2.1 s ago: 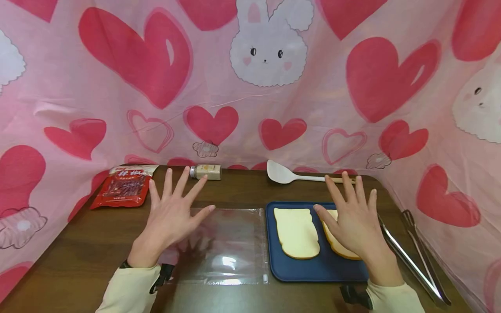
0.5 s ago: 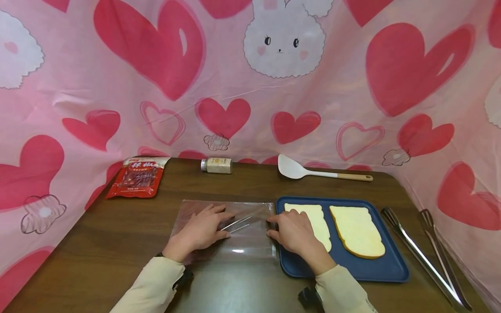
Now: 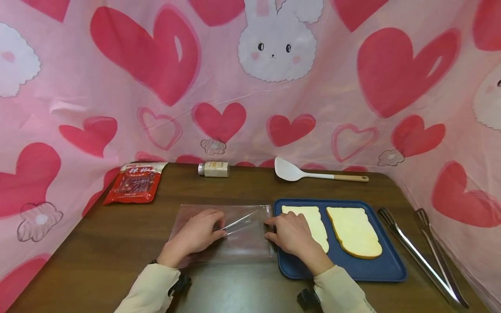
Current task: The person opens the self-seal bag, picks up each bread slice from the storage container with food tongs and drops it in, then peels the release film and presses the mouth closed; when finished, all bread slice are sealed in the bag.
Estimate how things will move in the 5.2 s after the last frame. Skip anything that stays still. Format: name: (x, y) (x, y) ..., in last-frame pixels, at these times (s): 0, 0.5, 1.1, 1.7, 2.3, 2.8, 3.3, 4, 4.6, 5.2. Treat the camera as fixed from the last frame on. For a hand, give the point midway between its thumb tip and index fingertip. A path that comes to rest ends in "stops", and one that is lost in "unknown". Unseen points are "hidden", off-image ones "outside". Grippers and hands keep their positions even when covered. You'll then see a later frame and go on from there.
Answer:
metal food tongs: (427, 257) (427, 257) (427, 257) (427, 257) (427, 257) (427, 253) (427, 253) (426, 243) (365, 253) (332, 278)
left hand: (222, 235) (217, 227) (214, 224) (220, 231) stops
right hand: (265, 233) (266, 234) (267, 235) (267, 235) (328, 214) (422, 241) (426, 249) (422, 242) (366, 253) (332, 283)

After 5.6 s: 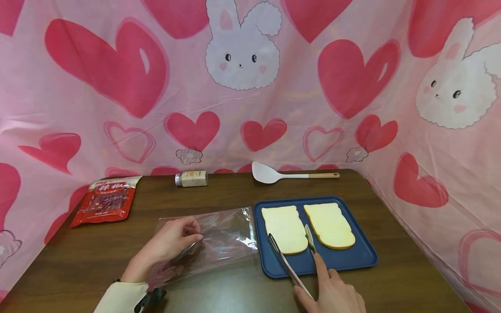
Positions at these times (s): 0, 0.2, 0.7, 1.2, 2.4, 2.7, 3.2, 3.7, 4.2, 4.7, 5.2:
metal food tongs: (308, 270) (311, 270) (313, 266) (310, 263) (308, 262) (308, 262) (309, 262) (310, 263) (312, 256) (307, 247) (296, 239)
white bread slice: (285, 230) (285, 230) (285, 230) (285, 229) (284, 229) (284, 225) (283, 225) (281, 226) (271, 230) (259, 234) (248, 235)
right hand: (306, 278) (310, 277) (310, 272) (307, 268) (305, 270) (306, 272) (307, 273) (314, 275) (315, 265) (309, 257) (297, 243)

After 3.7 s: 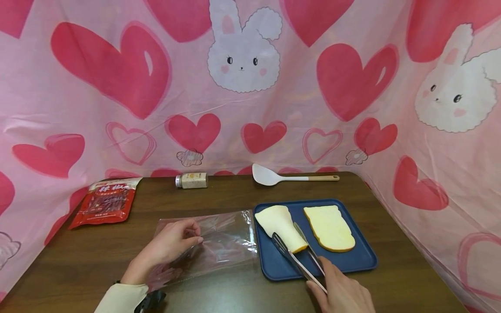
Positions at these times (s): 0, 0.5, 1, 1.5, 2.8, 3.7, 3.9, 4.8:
clear plastic self-seal bag: (206, 245) (208, 244) (207, 244) (208, 243) (201, 241) (202, 240) stops
metal food tongs: (311, 265) (313, 259) (308, 249) (297, 241) (278, 238) (276, 236) (277, 235) (266, 233)
white bread slice: (281, 228) (271, 232) (260, 236) (249, 237) (234, 243) (232, 240) (233, 238) (221, 238)
left hand: (199, 242) (201, 241) (201, 239) (204, 238) (207, 235) (215, 231) (212, 230) (210, 227)
right hand: (315, 277) (316, 268) (309, 259) (298, 245) (281, 241) (279, 240) (280, 238) (270, 235)

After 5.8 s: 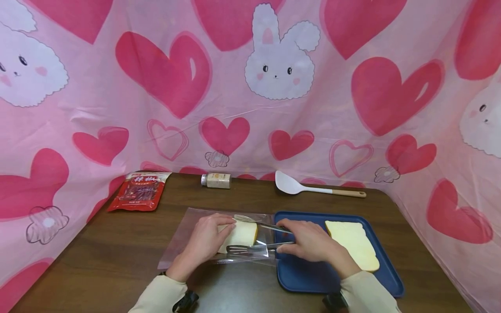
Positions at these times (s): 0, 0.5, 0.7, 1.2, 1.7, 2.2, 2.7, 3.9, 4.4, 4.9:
metal food tongs: (272, 237) (269, 236) (268, 235) (265, 236) (265, 234) (264, 233) (268, 233) (260, 233) (258, 233) (255, 232)
white bread slice: (229, 236) (226, 234) (226, 233) (222, 232) (221, 228) (220, 227) (224, 229) (217, 231) (216, 231) (211, 229)
right hand: (277, 240) (273, 240) (273, 240) (269, 239) (270, 237) (269, 236) (272, 236) (265, 236) (264, 236) (261, 235)

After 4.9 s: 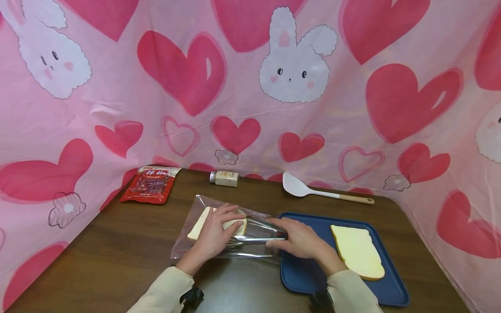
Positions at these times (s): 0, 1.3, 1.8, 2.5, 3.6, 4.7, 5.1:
metal food tongs: (261, 231) (261, 232) (260, 231) (259, 231) (264, 231) (296, 232) (322, 233)
right hand: (267, 235) (265, 234) (265, 234) (263, 234) (269, 233) (305, 238) (333, 241)

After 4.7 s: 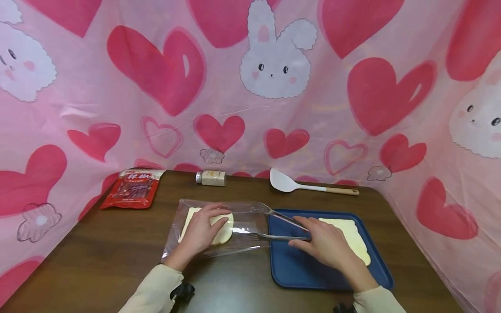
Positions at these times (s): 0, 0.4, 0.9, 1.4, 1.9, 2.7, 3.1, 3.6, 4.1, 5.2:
metal food tongs: (283, 228) (309, 227) (368, 254) (381, 278) (366, 279) (366, 275) (365, 275) (364, 276) (361, 278) (338, 255)
white bread slice: (346, 240) (346, 240) (346, 240) (346, 240) (346, 240) (346, 240) (345, 240) (345, 241) (341, 234) (301, 223)
right hand: (293, 233) (320, 235) (384, 271) (397, 301) (381, 306) (376, 296) (374, 298) (373, 299) (369, 296) (347, 268)

